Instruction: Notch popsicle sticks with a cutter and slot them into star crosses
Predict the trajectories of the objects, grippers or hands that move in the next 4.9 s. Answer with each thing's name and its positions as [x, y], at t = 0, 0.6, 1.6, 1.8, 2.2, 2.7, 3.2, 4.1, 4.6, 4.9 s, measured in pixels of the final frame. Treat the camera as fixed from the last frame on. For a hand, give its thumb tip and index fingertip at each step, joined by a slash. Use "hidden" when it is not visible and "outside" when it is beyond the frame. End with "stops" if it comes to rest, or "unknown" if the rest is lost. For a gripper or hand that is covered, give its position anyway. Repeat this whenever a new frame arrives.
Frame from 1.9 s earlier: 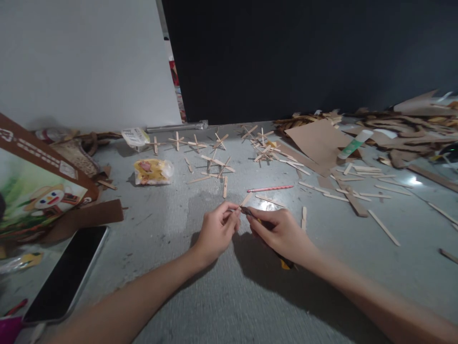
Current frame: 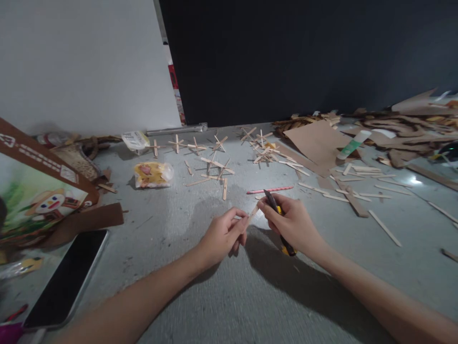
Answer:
yellow and black utility knife: [279, 223] [269, 214] [262, 211] [250, 212] [247, 213] [246, 214] [246, 213] [245, 214] [241, 212] [241, 211]
wooden popsicle stick: [251, 215] [251, 224] [243, 218] stops
left hand: [250, 218]/[248, 226] [244, 224]/[247, 209] [253, 243]/[251, 220] [254, 244]/[249, 221] [255, 245]/[247, 220] [256, 245]/[247, 219] [256, 245]/[247, 219] [256, 245]/[248, 219] [253, 243]/[249, 219] [254, 242]/[249, 219]
right hand: [257, 202]/[261, 211] [254, 212]/[261, 223] [268, 213]/[258, 210] [261, 215]/[249, 213] [257, 218]/[249, 216] [258, 219]/[248, 215] [260, 218]/[249, 215] [268, 217]/[252, 216] [265, 211]/[258, 217] [259, 212]/[256, 219]

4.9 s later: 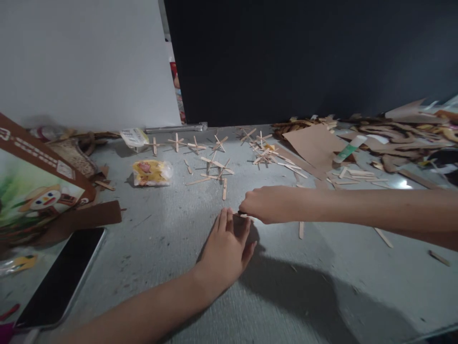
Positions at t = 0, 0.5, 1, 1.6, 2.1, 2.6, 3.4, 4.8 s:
yellow and black utility knife: [241, 211] [243, 198] [254, 220] [244, 218] [247, 221] [247, 222] [264, 235] [265, 241]
wooden popsicle stick: [241, 215] [227, 195] [229, 201] [231, 204] [232, 206] [232, 205] [235, 199] [234, 201]
left hand: [253, 242]/[248, 219] [231, 214]/[229, 199] [236, 213]/[236, 200] [235, 217]/[240, 207] [235, 218]/[240, 211] [235, 220]/[240, 213] [228, 206]/[235, 203] [232, 204]/[233, 216]
right hand: [258, 212]/[256, 219] [248, 200]/[239, 204] [249, 219]/[235, 209] [250, 227]/[236, 213] [247, 227]/[235, 217] [249, 224]/[235, 218] [244, 217]/[233, 208] [241, 222]/[237, 229]

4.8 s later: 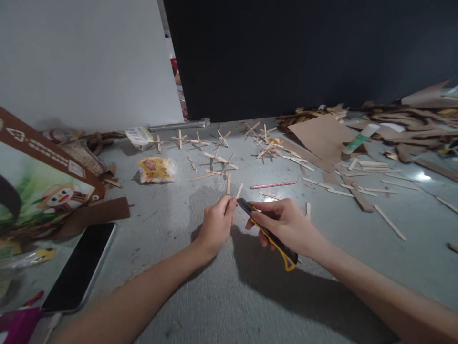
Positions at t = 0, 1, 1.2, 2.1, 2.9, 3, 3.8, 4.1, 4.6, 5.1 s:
yellow and black utility knife: [268, 233] [268, 232] [267, 232] [260, 237] [259, 235] [259, 235] [261, 233] [262, 232] [266, 230] [271, 227]
left hand: [235, 198]/[237, 210] [235, 193]/[235, 209] [236, 193]/[234, 209] [234, 197]/[233, 210] [236, 192]/[232, 208] stops
right hand: [245, 215]/[241, 222] [244, 214]/[246, 224] [244, 213]/[239, 218] [242, 214]/[232, 212] [244, 212]/[231, 212] [244, 212]/[231, 213] [244, 211]/[233, 211] [245, 210]/[233, 211] [248, 209]/[239, 209] [251, 208]/[246, 212]

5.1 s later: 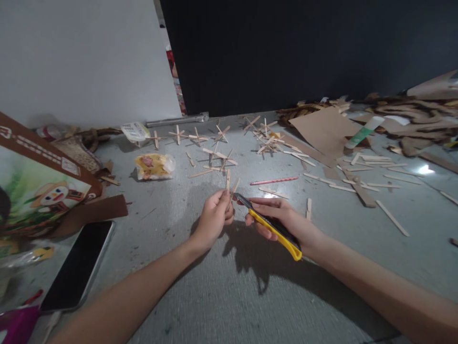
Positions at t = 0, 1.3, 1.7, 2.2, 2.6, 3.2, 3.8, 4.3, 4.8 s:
yellow and black utility knife: [270, 225] [261, 207] [260, 203] [274, 192] [275, 205] [268, 207] [268, 206] [263, 203] [262, 202]
wooden popsicle stick: [234, 190] [243, 205] [243, 202] [242, 191] [245, 200] [229, 197] [244, 197] stops
left hand: [234, 188]/[229, 205] [249, 202]/[244, 212] [245, 203]/[247, 209] [240, 200]/[242, 202] [240, 197]/[237, 206] [245, 199]/[242, 206] [250, 212]/[248, 215] [246, 214]/[251, 211] [246, 211]/[248, 210]
right hand: [251, 205]/[245, 209] [254, 205]/[245, 205] [251, 202]/[245, 203] [258, 189]/[256, 191] [252, 191]/[258, 202] [246, 201]/[250, 207] stops

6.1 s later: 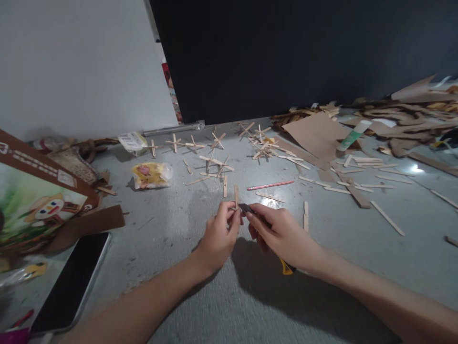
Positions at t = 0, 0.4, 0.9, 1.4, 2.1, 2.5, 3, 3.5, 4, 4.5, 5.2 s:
yellow and black utility knife: [268, 235] [267, 240] [267, 246] [267, 248] [272, 214] [271, 221] [272, 220] [273, 232] [261, 223] [269, 202] [262, 210]
wooden popsicle stick: [237, 199] [239, 199] [238, 200] [237, 202] [234, 192] [252, 201] [240, 205] [240, 211] [245, 218] [251, 218] [256, 217]
left hand: [240, 212]/[239, 210] [238, 212]/[240, 211] [238, 212]/[241, 213] [238, 212]/[240, 214] [237, 201]/[237, 207] [244, 210]/[245, 218] [236, 199]/[233, 211] [238, 204]/[234, 199] [240, 217]/[242, 211] [247, 223]/[252, 217] [255, 239]/[265, 227]
right hand: [246, 215]/[254, 231] [245, 216]/[253, 231] [241, 213]/[246, 228] [241, 213]/[248, 232] [251, 200]/[250, 205] [239, 208]/[251, 216] [244, 202]/[252, 210] [242, 211]/[256, 224] [253, 223]/[259, 234] [263, 207]/[269, 212] [282, 208]/[269, 212]

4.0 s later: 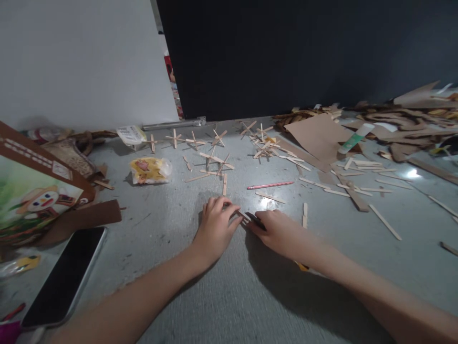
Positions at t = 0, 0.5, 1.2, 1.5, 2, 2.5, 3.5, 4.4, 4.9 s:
yellow and black utility knife: [259, 223] [269, 202] [261, 209] [260, 210] [260, 210] [260, 210] [255, 214] [256, 215] [295, 214]
wooden popsicle stick: [243, 217] [250, 217] [255, 216] stops
left hand: [239, 216]/[241, 210] [246, 223]/[251, 216] [253, 238]/[264, 226] [254, 238]/[263, 226] [252, 238]/[262, 226] [252, 239]/[262, 226] [253, 240]/[262, 228] [267, 248]/[263, 225] [266, 247]/[265, 226]
right hand: [251, 222]/[257, 234] [262, 206]/[268, 212] [281, 209]/[268, 212] [278, 211]/[266, 212] [277, 212]/[267, 212] [277, 212]/[267, 212] [273, 210]/[272, 219] [266, 214]/[273, 225] [259, 215]/[270, 222]

